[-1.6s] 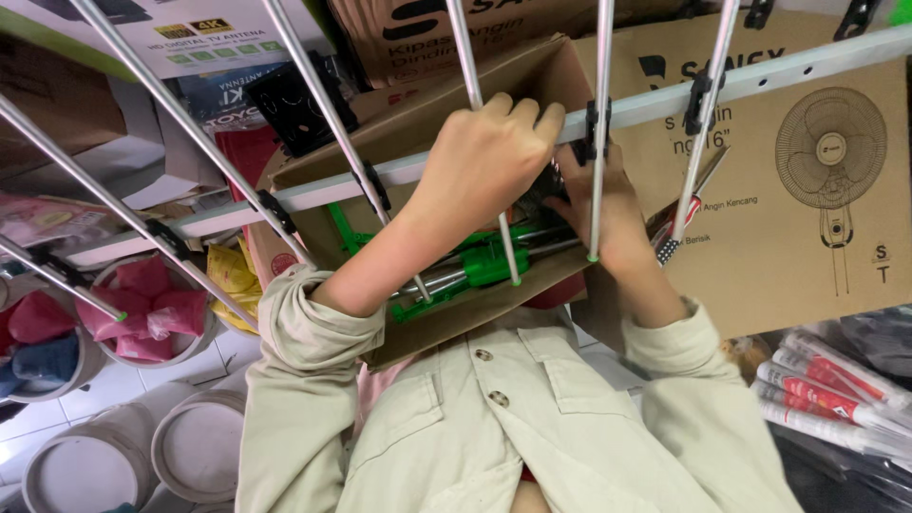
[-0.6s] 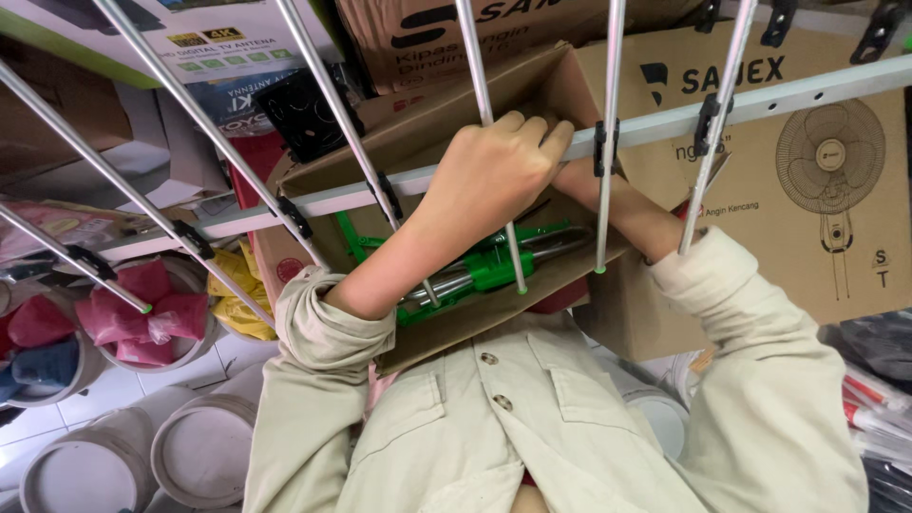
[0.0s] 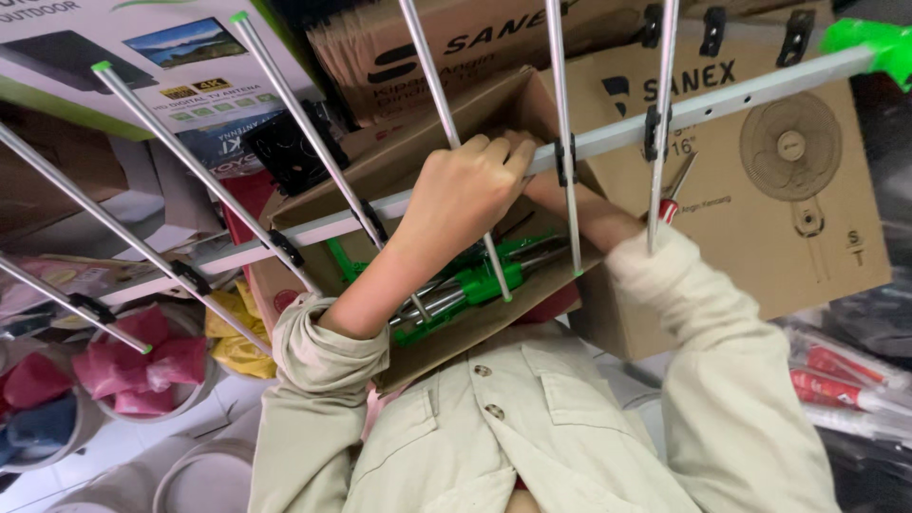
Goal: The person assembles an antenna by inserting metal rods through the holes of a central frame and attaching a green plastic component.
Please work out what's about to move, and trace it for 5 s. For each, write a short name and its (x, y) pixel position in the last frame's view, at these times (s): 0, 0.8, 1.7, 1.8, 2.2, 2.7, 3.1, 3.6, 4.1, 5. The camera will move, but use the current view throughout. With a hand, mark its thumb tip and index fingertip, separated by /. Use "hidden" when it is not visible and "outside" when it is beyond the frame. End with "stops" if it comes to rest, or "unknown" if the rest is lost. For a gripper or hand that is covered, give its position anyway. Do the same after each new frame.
aluminium antenna frame with rods: (467, 177) (448, 174) (451, 190) (451, 189) (447, 191) (446, 191) (450, 199) (458, 206) (453, 205) (459, 210)
small green end cap: hidden (639, 264) (654, 280) (658, 283) (660, 291) (661, 286) (668, 269) (692, 304) (673, 270) (664, 259)
left hand: (512, 169)/(520, 144) (499, 176)/(509, 136) (504, 185)/(513, 149) (505, 187)/(514, 151) (506, 192)/(516, 153) (504, 193)/(514, 154) (507, 190)/(512, 151) (515, 209)/(526, 170) (511, 195)/(514, 159) (515, 206)/(518, 165)
right hand: (500, 162)/(499, 154) (639, 273)/(649, 269) (656, 284)/(667, 280) (660, 290)/(668, 281) (674, 305)/(667, 292) (670, 292)/(664, 262) (683, 288)/(676, 280) (714, 313)/(688, 277) (698, 279)/(669, 276) (496, 229)/(488, 230)

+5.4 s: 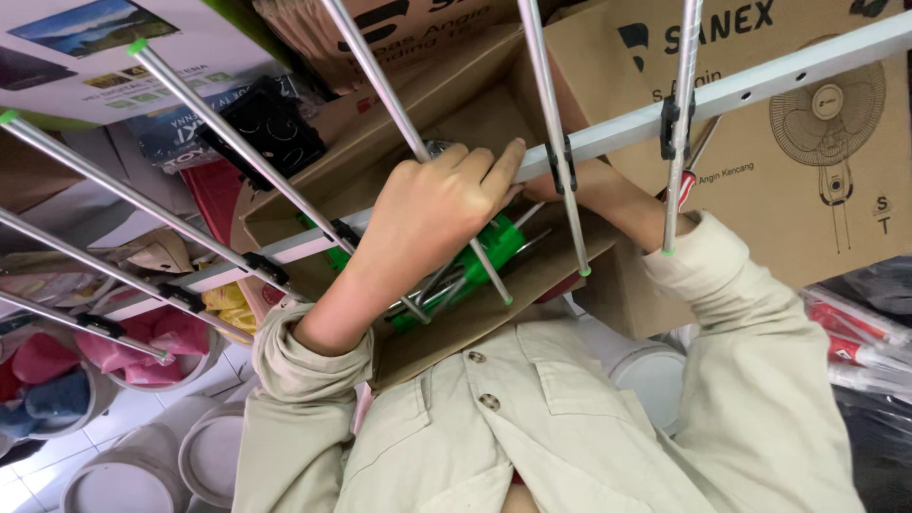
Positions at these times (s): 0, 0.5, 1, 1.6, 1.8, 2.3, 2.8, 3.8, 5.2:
green plastic box with metal loop: (487, 245) (498, 226) (499, 221) (417, 181) (401, 188) stops
small green end cap: (668, 252) (666, 242) (668, 251) (659, 245) (670, 241) (657, 247) (661, 246) (652, 249) (645, 250)
left hand: (501, 186)/(512, 140) (505, 181)/(514, 133) (507, 185)/(514, 139) (502, 181)/(508, 140) (508, 181)/(508, 133) (505, 184)/(506, 142) (499, 190)/(501, 142) (499, 185)/(500, 142) (491, 190)/(493, 147)
right hand: (516, 187)/(519, 179) (539, 174)/(535, 162) (554, 127)/(538, 109) (516, 135)/(514, 116) (530, 195)/(538, 180) (553, 214)/(547, 212) (548, 218)/(549, 221) (540, 216)/(544, 218) (529, 220)/(533, 218)

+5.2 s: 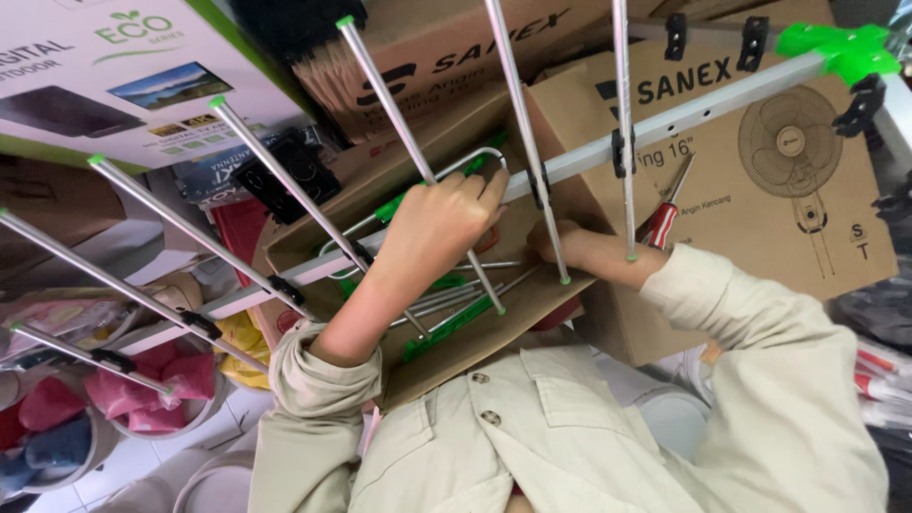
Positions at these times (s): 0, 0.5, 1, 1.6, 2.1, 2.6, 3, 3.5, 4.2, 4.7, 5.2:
aluminium antenna frame with rods: (445, 211) (444, 210) (441, 213) (448, 219) (448, 212) (472, 208) (469, 221) (469, 222) (463, 227) stops
small green end cap: (631, 258) (638, 262) (635, 261) (612, 261) hidden hidden hidden hidden hidden hidden hidden
small green end cap: hidden hidden hidden hidden hidden hidden hidden hidden (741, 127) (719, 139) (707, 139)
left hand: (495, 209)/(497, 172) (496, 210)/(493, 176) (495, 212)/(492, 175) (475, 228)/(490, 185) (486, 205)/(457, 187) (516, 237)/(488, 201) (493, 246)/(473, 225) (489, 245)/(472, 227) stops
right hand: (531, 249)/(534, 248) (539, 240)/(538, 239) (561, 258)/(549, 243) (578, 180)/(549, 174) (604, 161)/(567, 171) (611, 177)/(579, 172) (554, 214)/(547, 222) (575, 264)/(560, 252) (751, 120)/(756, 114) (699, 155)/(731, 123) (709, 146)/(723, 131)

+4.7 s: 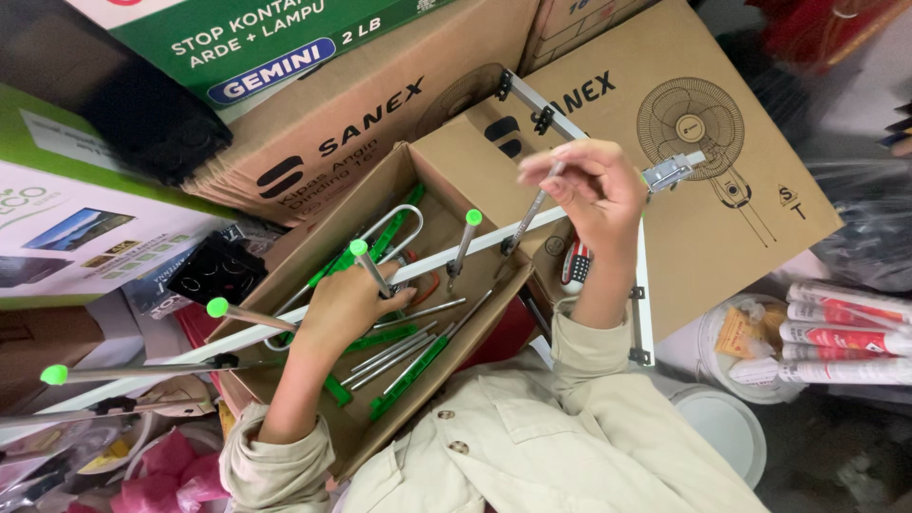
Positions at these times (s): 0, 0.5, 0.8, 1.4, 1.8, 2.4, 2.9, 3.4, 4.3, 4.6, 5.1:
aluminium antenna frame with rods: (388, 282) (386, 281) (386, 278) (396, 276) (402, 271) (380, 261) (378, 260) (386, 258) (383, 256) (377, 265) (384, 293)
green plastic box with metal loop: (345, 271) (345, 271) (345, 271) (345, 271) (345, 271) (345, 271) (349, 298) (364, 302) (369, 307) (367, 307) (372, 320)
small green end cap: (557, 165) (556, 164) (560, 156) (623, 173) (623, 154) (606, 116) (589, 76) hidden hidden hidden hidden
left hand: (410, 294)/(393, 281) (410, 295)/(393, 281) (409, 293)/(392, 280) (417, 286)/(395, 280) (423, 280)/(400, 272) (402, 268)/(381, 260) (399, 265)/(382, 258) (405, 268)/(384, 260) (404, 263)/(379, 257) (399, 275)/(373, 264) (407, 302)/(381, 288)
right hand: (546, 182)/(562, 150) (557, 171)/(570, 154) (558, 166)/(569, 151) (578, 248)/(573, 253) (385, 374)/(399, 378) (380, 259)/(382, 257) (368, 263)/(369, 257) (414, 285)/(406, 269) (411, 306)/(401, 280) (410, 311)/(399, 292) (405, 325)/(409, 316)

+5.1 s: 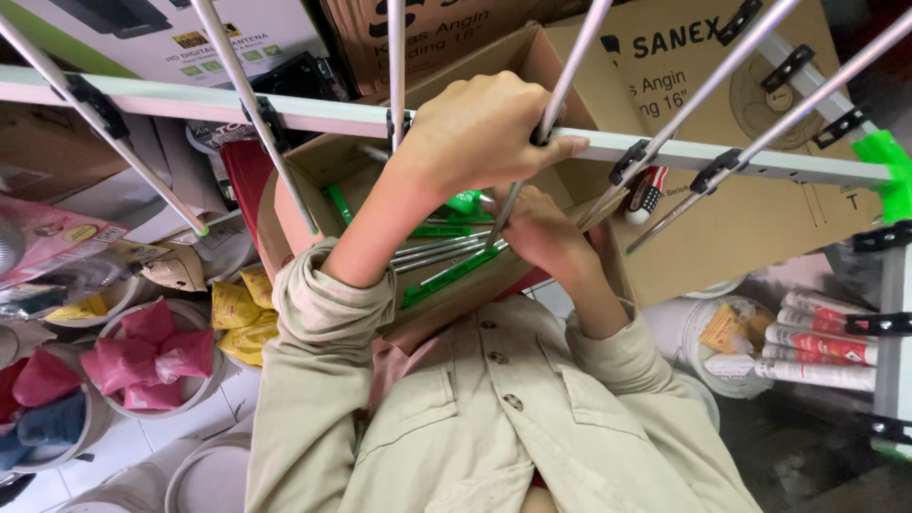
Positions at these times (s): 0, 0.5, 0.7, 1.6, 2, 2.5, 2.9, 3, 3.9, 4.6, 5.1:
aluminium antenna frame with rods: (542, 138) (555, 139) (548, 133) (506, 134) (512, 137) (503, 142) (511, 146) (526, 140) (540, 127) stops
green plastic box with metal loop: (459, 197) (475, 199) (515, 207) (720, 192) (767, 160) (731, 141) (691, 156) (689, 169) (658, 121) (696, 146) (709, 142)
small green end cap: hidden hidden hidden (677, 205) (683, 199) (678, 207) (693, 198) (708, 191) hidden (685, 186) (685, 186)
left hand: (576, 149)/(535, 135) (580, 153)/(542, 145) (578, 142)/(539, 136) (538, 125)/(508, 145) (541, 128)/(512, 157) (535, 138)/(477, 132) (525, 163)/(464, 101) (529, 166)/(481, 88) (539, 189)/(530, 139) (544, 174)/(563, 167) (606, 229)/(615, 222)
right hand: (492, 210)/(496, 203) (537, 204)/(537, 200) (555, 223)/(547, 204) (713, 191)/(697, 193) (734, 185)/(707, 204) (699, 162)/(681, 165) (732, 173)/(703, 160) (717, 204)/(707, 175) (685, 151)/(657, 134) (718, 145)/(766, 97) (740, 163)/(748, 130)

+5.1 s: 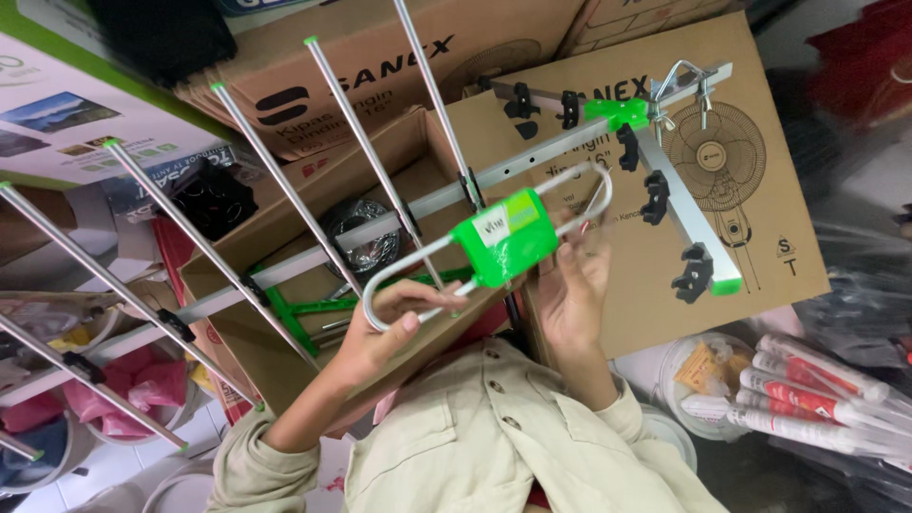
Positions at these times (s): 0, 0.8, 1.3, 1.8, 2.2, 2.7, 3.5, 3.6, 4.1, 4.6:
aluminium antenna frame with rods: (331, 249) (331, 249) (331, 249) (331, 249) (331, 249) (311, 230) (333, 215) (334, 217) (319, 238) (210, 214)
green plastic box with metal loop: (506, 237) (576, 169) (542, 168) (530, 159) (523, 132) (531, 125) (524, 140) (525, 144) (567, 159) (620, 178)
small green end cap: (490, 277) (490, 277) (490, 277) (490, 277) (490, 277) (477, 270) (507, 269) (509, 272) hidden hidden
small green end cap: hidden hidden hidden hidden hidden hidden hidden hidden outside (594, 100)
left hand: (418, 320)/(440, 307) (415, 262)/(410, 210) (411, 269)/(397, 213) (419, 319)/(404, 251) (322, 306)/(353, 259) (375, 209)/(370, 194) (501, 164)/(455, 162) (494, 157)/(455, 162) (514, 177)/(484, 168) (546, 167)/(545, 102)
right hand: (565, 243)/(588, 204) (608, 129)/(579, 108) (571, 140)/(556, 108) (524, 144)/(535, 104) (534, 99)/(529, 97) (523, 85)/(534, 94) (514, 103)/(528, 104) (515, 108)/(529, 109) (580, 142)/(585, 106) (600, 213)/(657, 134)

